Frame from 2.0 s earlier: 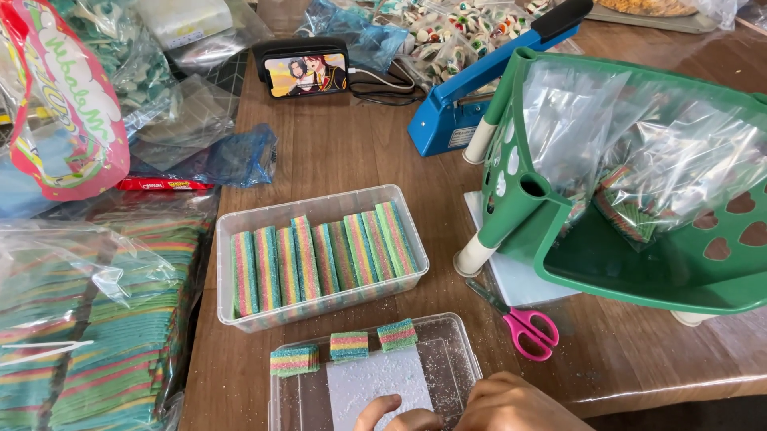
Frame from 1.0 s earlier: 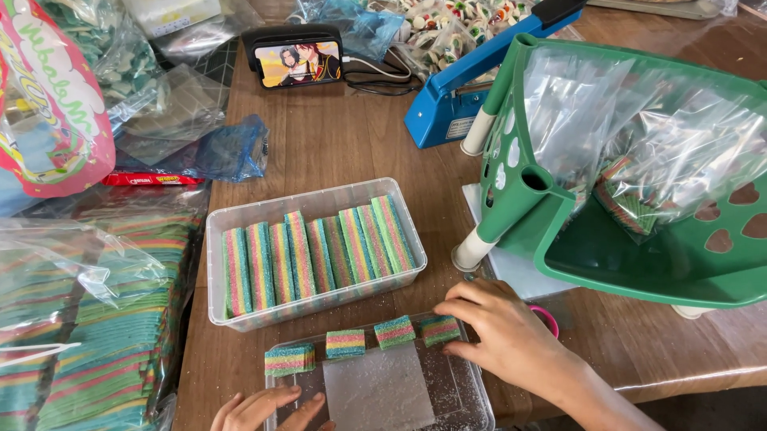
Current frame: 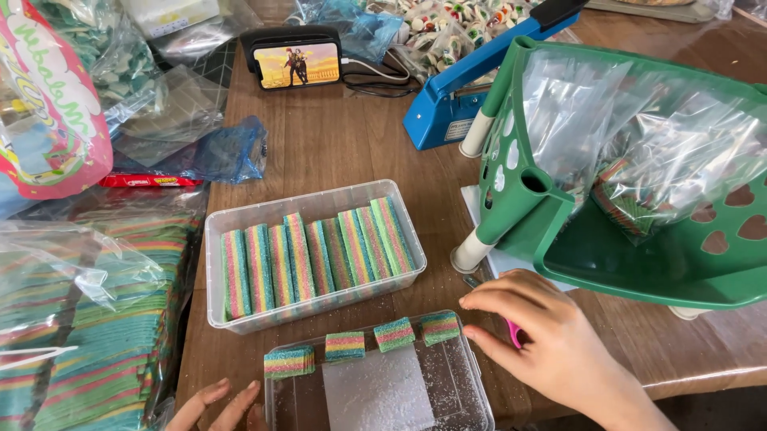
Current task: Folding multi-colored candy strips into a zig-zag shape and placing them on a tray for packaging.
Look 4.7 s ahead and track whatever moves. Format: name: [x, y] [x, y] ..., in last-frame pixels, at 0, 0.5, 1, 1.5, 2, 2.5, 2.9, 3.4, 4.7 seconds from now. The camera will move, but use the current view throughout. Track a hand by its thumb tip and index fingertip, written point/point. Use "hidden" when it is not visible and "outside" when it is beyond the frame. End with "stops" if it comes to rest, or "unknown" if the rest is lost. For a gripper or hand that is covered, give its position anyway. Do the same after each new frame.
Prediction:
green-edged rainbow candy strip: [391, 235] [391, 235] [391, 235] [390, 236] [390, 235] [394, 238] [423, 385] [417, 396] [436, 352]
left hand: [256, 428]/[257, 387] [248, 398]/[241, 377] [254, 411]/[257, 380] [252, 395]/[257, 376] [260, 400]/[261, 378] [260, 397]/[263, 374] [407, 411]/[401, 377] [409, 401]/[404, 388] [409, 407]/[395, 370]
right hand: [463, 330]/[463, 306] [396, 228]/[389, 213] [395, 228]/[375, 200] [391, 232]/[380, 205] [392, 229]/[377, 198] [405, 243]/[408, 212] [429, 397]/[443, 349] [426, 397]/[428, 392] [495, 316]/[493, 314]

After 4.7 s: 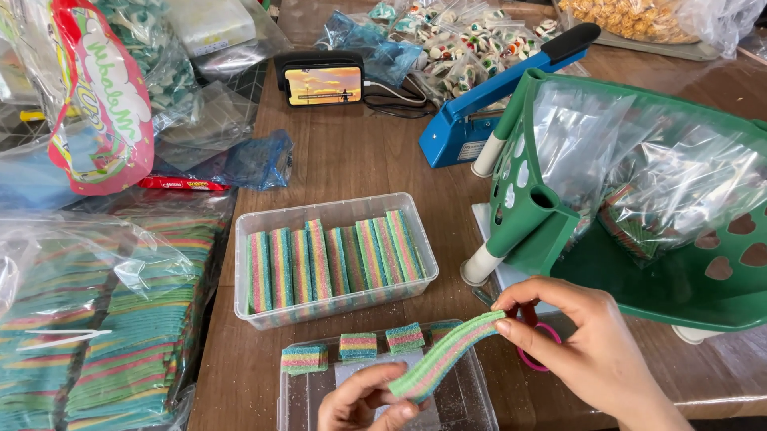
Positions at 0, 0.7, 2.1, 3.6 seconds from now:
green-edged rainbow candy strip: [443, 353] [460, 360] [477, 361] outside
left hand: [415, 408]/[402, 371] [419, 402]/[403, 363] [445, 418]/[444, 398] [471, 418]/[475, 408]
right hand: [499, 321]/[498, 320] [516, 345]/[512, 343] [533, 376]/[540, 364] [500, 410]/outside

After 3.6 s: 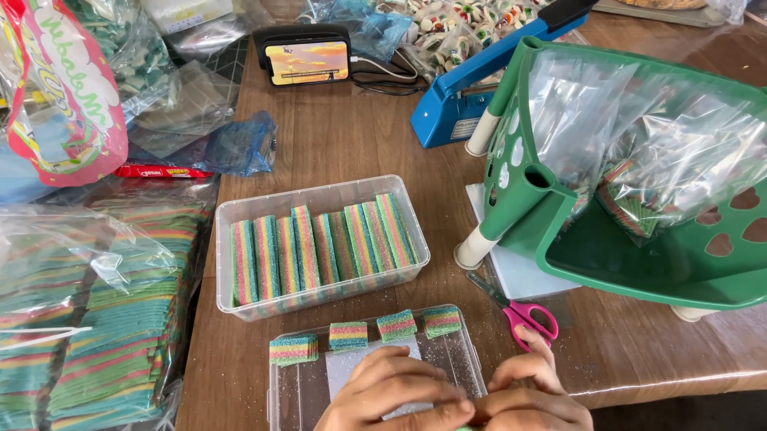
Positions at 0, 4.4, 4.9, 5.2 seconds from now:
green-edged rainbow candy strip: [465, 426] [435, 401] [447, 365] [453, 346]
pink-handled scissors: [515, 311] [540, 338] stops
left hand: [463, 414]/[466, 404] [438, 373]/[427, 394] [444, 414]/outside [442, 415]/outside
right hand: [494, 402]/[487, 429] [549, 370]/[560, 345] outside outside

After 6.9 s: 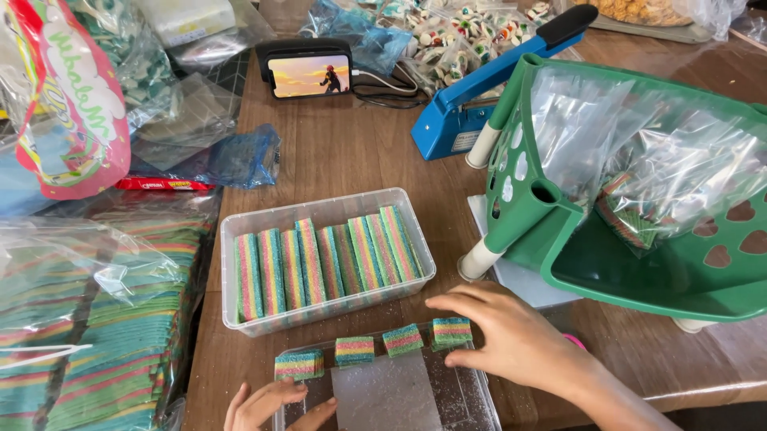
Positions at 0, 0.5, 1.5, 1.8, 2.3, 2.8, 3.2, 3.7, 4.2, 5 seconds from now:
blue-edged rainbow candy strip: [399, 242] [399, 242] [399, 242] [400, 241] [406, 252] [472, 424] outside [452, 388] [443, 356] [464, 412]
left hand: [330, 398]/[302, 386] [269, 411]/[275, 382] [277, 407]/[282, 387] [289, 402]/[291, 389] [300, 401]/[298, 381] outside/[444, 414] outside/[437, 411] [427, 421]/[426, 391] [427, 422]/[436, 404] outside/[447, 416]
right hand: [446, 361]/[429, 306] [406, 239]/[395, 216] [399, 228]/[393, 210] [399, 230]/[391, 208] [421, 256]/[428, 253] [432, 423]/[461, 415] outside [492, 366]/[490, 348] [486, 363]/[493, 344] [487, 427]/[489, 412]

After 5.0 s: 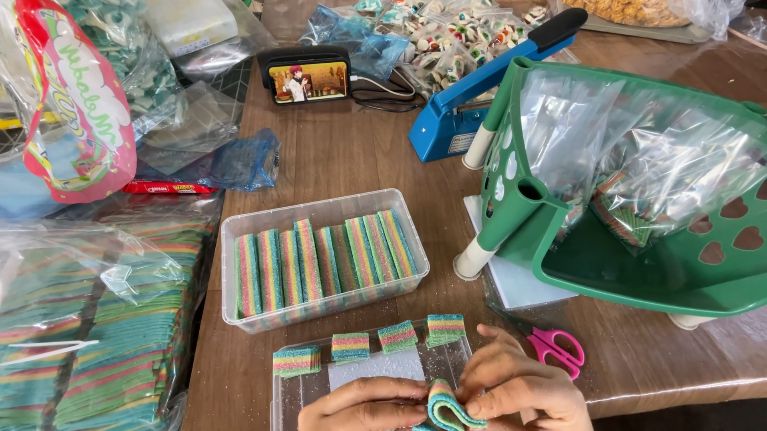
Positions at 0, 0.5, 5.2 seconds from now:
left hand: [417, 430]/[431, 414] [438, 420]/[443, 423] outside/[450, 419]
right hand: [473, 425]/[474, 409] [450, 412]/[462, 417] unknown

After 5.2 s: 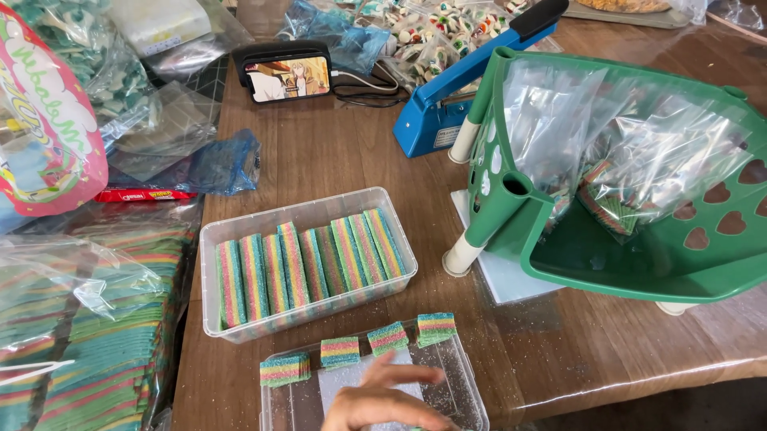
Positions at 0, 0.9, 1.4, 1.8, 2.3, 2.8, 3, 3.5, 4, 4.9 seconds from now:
blue-edged rainbow candy strip: hidden [376, 417] [377, 421] [381, 426] [305, 419] [289, 413] [288, 416] [290, 421] stops
left hand: outside/[443, 424] [369, 410]/[369, 420] [367, 422]/[368, 421] outside/[372, 428] outside/[314, 425] [273, 430]/outside [278, 430]/[276, 421] outside outside/[259, 424] outside/[275, 427]

